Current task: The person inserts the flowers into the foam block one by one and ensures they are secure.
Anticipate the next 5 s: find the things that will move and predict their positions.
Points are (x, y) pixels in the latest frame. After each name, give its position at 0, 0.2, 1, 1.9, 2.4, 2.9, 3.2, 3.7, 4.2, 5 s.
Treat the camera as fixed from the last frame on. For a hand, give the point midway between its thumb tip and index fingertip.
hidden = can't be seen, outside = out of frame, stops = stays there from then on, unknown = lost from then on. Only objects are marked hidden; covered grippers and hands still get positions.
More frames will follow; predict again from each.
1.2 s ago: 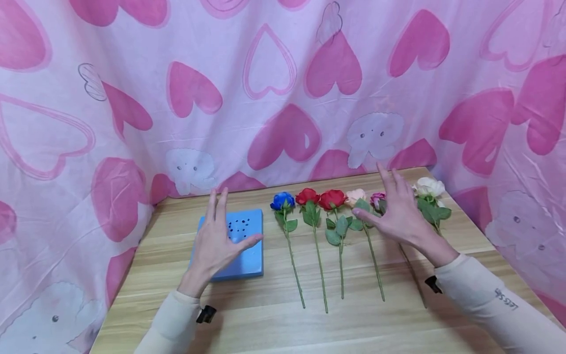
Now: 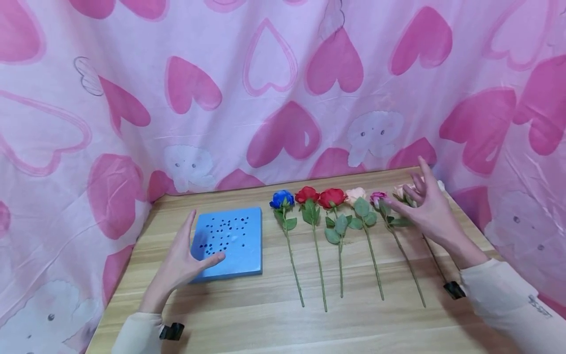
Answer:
left hand: (208, 231) (204, 238) (204, 251) stops
right hand: (408, 178) (410, 179) (423, 186) (444, 204) (449, 209) (451, 227) (449, 231) stops

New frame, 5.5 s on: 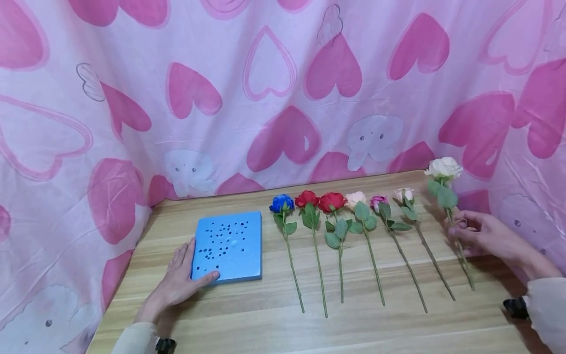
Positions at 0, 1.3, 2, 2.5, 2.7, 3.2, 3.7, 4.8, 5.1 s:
white rose: (447, 201) (447, 167) (418, 152) (395, 146) (385, 144) (360, 142) (341, 138) (298, 138) (286, 142)
right hand: (454, 232) (442, 202) (412, 185) (390, 177) (381, 175) (357, 173) (339, 172) (297, 171) (286, 174)

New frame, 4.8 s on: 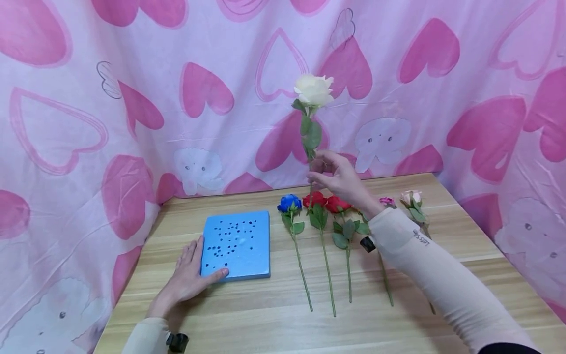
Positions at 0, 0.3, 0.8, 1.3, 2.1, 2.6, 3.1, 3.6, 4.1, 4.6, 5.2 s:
white rose: (310, 138) (299, 141) (285, 143) (270, 146) (245, 151) (230, 155) (220, 158) (207, 162) (207, 165) stops
right hand: (308, 170) (297, 174) (283, 175) (269, 177) (247, 181) (231, 183) (220, 186) (207, 189) stops

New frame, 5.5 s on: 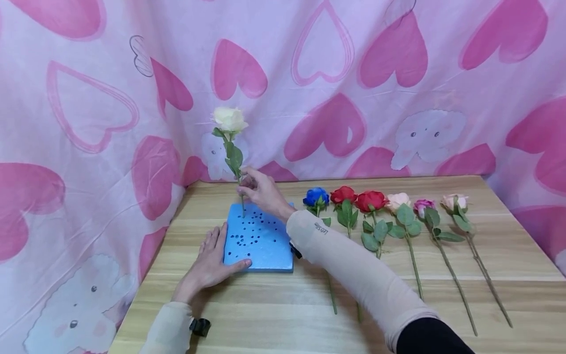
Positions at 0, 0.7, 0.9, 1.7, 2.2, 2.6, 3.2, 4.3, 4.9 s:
right hand: (235, 184) (234, 187) (234, 189) (237, 185) (242, 180) (254, 174) (286, 159) (368, 151) (406, 152)

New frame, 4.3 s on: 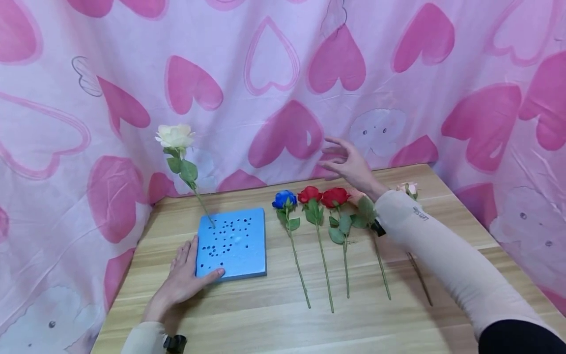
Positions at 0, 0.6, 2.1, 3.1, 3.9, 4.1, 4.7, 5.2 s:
right hand: (324, 150) (357, 148) (436, 158) (435, 193) (431, 214) (429, 219) (421, 231) (422, 232)

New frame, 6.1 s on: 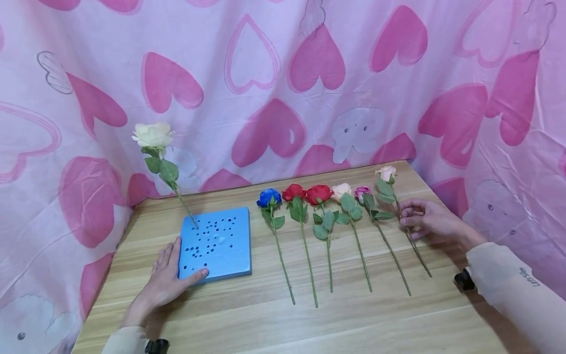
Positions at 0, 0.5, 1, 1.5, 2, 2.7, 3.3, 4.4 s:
pale pink rose with dark stem: (399, 209) (401, 197) (403, 180) (394, 164) (369, 154) (339, 149) (318, 147) (265, 154)
right hand: (403, 217) (403, 205) (404, 188) (392, 175) (368, 162) (337, 157) (316, 156) (262, 162)

